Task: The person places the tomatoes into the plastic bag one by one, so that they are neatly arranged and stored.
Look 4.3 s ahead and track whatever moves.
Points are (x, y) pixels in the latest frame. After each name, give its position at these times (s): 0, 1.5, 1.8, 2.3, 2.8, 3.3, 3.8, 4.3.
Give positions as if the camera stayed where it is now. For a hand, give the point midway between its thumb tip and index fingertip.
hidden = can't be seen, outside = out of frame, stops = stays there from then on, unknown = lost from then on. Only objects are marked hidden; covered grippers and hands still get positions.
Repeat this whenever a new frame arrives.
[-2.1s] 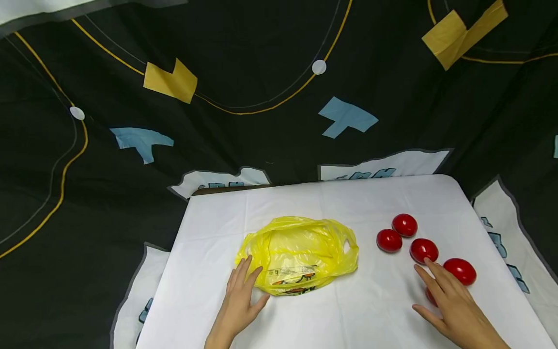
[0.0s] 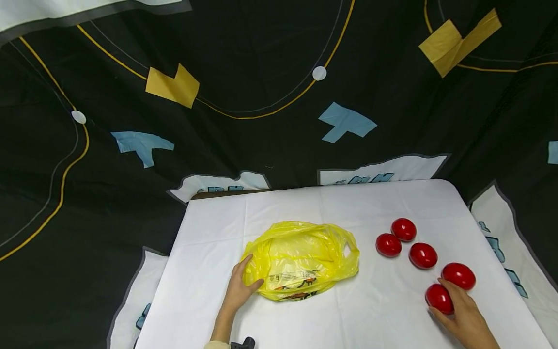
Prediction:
red tomato: (440, 299) (441, 298) (440, 299) (438, 295) (428, 287) (409, 277) (388, 273) (356, 268)
right hand: (423, 295) (428, 296) (428, 296) (425, 292) (415, 282) (395, 271) (373, 268) (343, 265)

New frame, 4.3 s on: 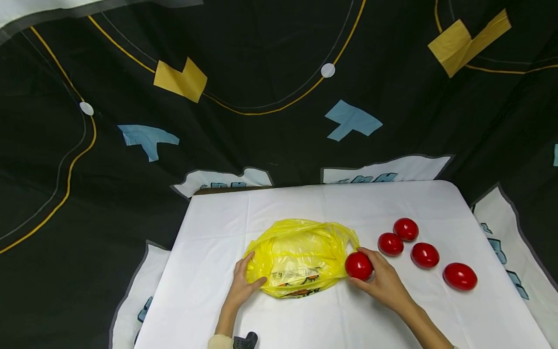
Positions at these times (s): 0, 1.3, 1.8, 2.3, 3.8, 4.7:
red tomato: (359, 266) (304, 267) (295, 269) (288, 269) (277, 275) (277, 277)
right hand: (346, 263) (293, 265) (283, 266) (277, 267) (267, 272) (268, 273)

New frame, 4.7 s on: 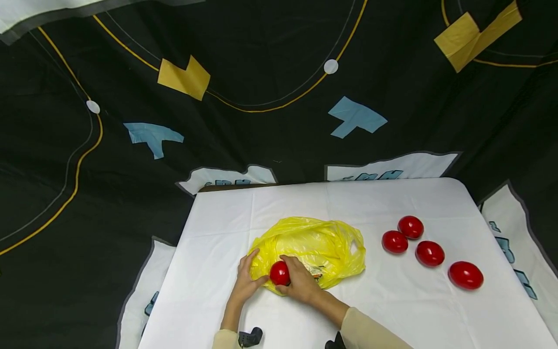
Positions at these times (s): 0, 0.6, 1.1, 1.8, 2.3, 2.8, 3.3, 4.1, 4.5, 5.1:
right hand: (272, 270) (285, 268) (295, 270) (352, 264) (384, 264) (431, 264) (454, 261) (457, 265) (457, 267) (455, 271)

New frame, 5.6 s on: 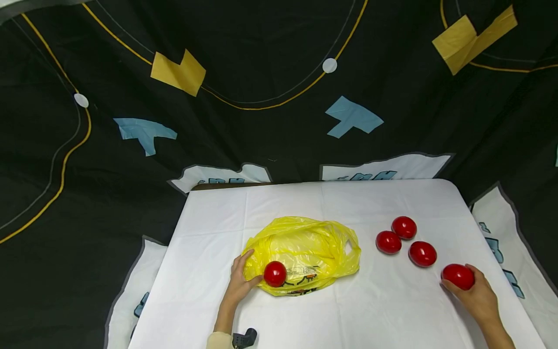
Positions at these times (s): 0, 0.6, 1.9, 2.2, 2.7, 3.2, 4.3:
red tomato: (458, 277) (461, 278) (441, 263) (417, 256) (371, 249) (341, 246) (300, 242)
right hand: (448, 272) (450, 274) (429, 257) (404, 250) (358, 246) (329, 244) (290, 241)

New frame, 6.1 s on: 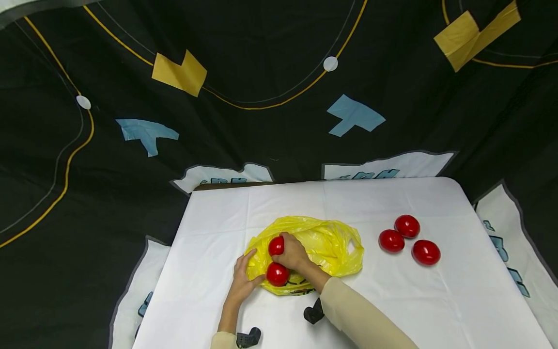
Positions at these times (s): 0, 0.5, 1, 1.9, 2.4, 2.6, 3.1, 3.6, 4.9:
right hand: (270, 245) (270, 244) (271, 244) (278, 241) (284, 244) (294, 246) (330, 248) (361, 253) (421, 249)

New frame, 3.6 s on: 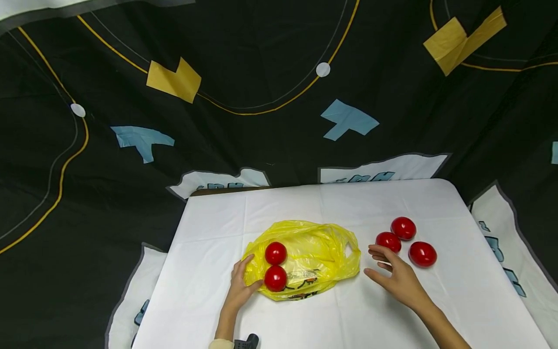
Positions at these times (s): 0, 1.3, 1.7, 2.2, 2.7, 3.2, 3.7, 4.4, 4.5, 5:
right hand: (357, 256) (417, 251) (417, 252) (417, 251) (416, 252) (416, 252) (416, 252) (421, 251) (420, 251) (412, 251)

